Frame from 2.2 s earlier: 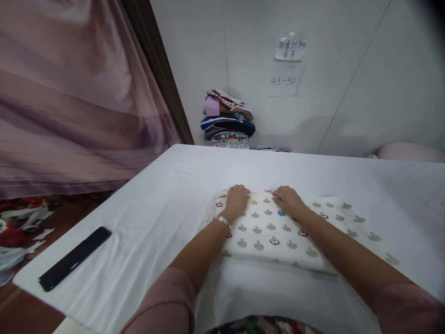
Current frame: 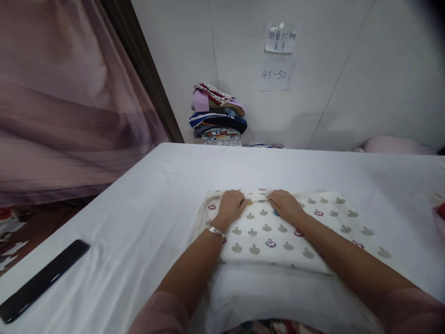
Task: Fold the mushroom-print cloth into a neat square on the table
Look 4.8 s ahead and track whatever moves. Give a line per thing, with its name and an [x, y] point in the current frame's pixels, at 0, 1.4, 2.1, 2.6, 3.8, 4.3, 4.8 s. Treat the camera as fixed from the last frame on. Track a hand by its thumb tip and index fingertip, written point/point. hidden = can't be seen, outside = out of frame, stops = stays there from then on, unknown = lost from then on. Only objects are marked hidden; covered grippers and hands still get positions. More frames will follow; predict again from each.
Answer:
right hand: [269, 199]/[266, 200] [272, 203]/[270, 206] [271, 201]/[264, 201] [270, 201]/[265, 201] [275, 195]/[282, 204] [281, 200]/[289, 204] unknown

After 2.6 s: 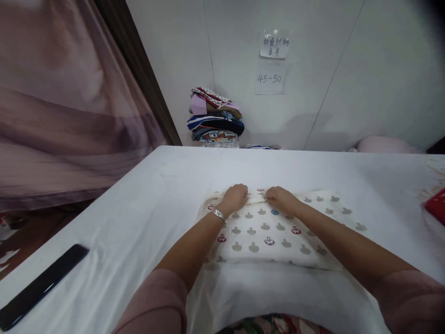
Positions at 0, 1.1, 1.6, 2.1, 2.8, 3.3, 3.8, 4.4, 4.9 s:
left hand: [244, 196]/[246, 197] [252, 194]/[248, 201] [252, 197]/[250, 201] [251, 197]/[249, 201] [250, 193]/[248, 195] [249, 191]/[247, 194] [248, 190]/[247, 191] [251, 191]/[249, 193] [254, 191]/[252, 192]
right hand: [268, 200]/[263, 200] [273, 194]/[280, 202] [278, 199]/[286, 203] unknown

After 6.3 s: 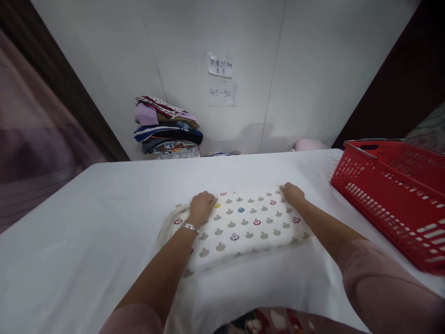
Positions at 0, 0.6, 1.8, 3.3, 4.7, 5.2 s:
left hand: [216, 199]/[215, 201] [229, 193]/[225, 201] [237, 195]/[234, 197] [243, 199]/[242, 202] [266, 190]/[263, 195] [257, 193]/[257, 196]

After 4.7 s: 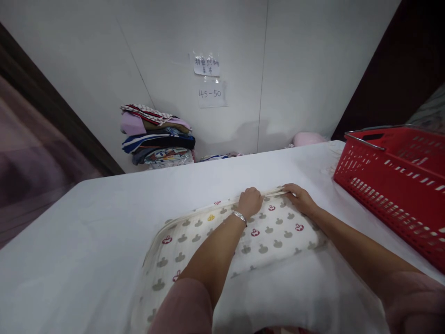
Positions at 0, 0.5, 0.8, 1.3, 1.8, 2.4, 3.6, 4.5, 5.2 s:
white mushroom-print cloth: [248, 234] [246, 236] [247, 236] [246, 236] [246, 236] [245, 235] [263, 237] [265, 239] [259, 242]
left hand: [263, 195]/[260, 200] [253, 199]/[254, 201] [254, 196]/[255, 199] [265, 202]/[261, 202] [258, 196]/[257, 203] [255, 200]/[251, 201] [198, 234]/[198, 232] [184, 246]/[172, 236] [183, 241]/[179, 230]
right hand: [287, 193]/[281, 191] [287, 194]/[281, 191] [283, 194]/[279, 192] [280, 192]/[277, 192] [282, 191]/[280, 186] [281, 190]/[280, 185] [314, 207]/[317, 201] [196, 262]/[193, 243] [188, 265]/[188, 242]

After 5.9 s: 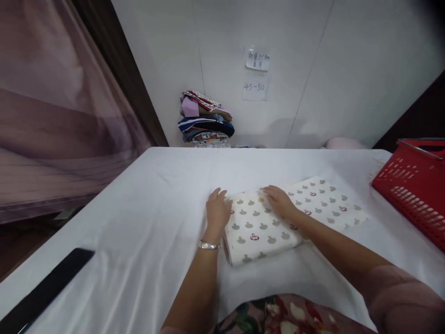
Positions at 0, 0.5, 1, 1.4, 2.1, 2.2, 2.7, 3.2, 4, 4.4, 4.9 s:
left hand: [230, 201]/[227, 192] [243, 198]/[244, 195] [244, 199]/[246, 200] [247, 200]/[248, 202] [247, 202]/[249, 205] [247, 201]/[248, 204] [244, 198]/[244, 199] [247, 203]/[247, 207] [244, 200]/[244, 203] [244, 198]/[244, 202] [240, 197]/[240, 198]

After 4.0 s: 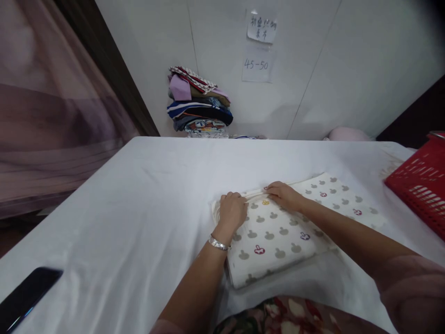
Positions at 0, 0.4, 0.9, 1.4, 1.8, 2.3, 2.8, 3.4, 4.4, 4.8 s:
left hand: [246, 203]/[246, 206] [246, 201]/[245, 205] [241, 199]/[241, 200] [238, 197]/[235, 200] [237, 196]/[235, 198] stops
right hand: [269, 195]/[263, 195] [269, 195]/[264, 196] [266, 191]/[260, 190] [281, 187]/[279, 183] [281, 184]/[283, 185] [280, 183]/[282, 184] [295, 181]/[296, 182] [303, 177]/[308, 178] [294, 187]/[287, 179] [280, 191]/[272, 185]

